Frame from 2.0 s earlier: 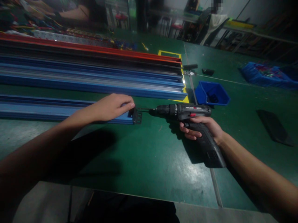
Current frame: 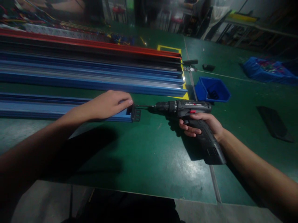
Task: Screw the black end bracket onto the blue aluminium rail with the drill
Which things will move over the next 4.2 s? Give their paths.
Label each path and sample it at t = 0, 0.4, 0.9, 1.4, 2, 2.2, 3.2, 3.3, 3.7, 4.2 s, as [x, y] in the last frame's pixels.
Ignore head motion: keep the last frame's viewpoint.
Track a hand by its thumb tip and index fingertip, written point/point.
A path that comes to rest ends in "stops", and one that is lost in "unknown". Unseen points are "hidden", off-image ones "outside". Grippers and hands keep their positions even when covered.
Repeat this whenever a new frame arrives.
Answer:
right hand: [189, 117]/[182, 121] [190, 117]/[182, 122] [190, 117]/[182, 123] [189, 117]/[182, 123] [189, 117]/[181, 123] [189, 119]/[182, 124] [189, 120]/[185, 127] stops

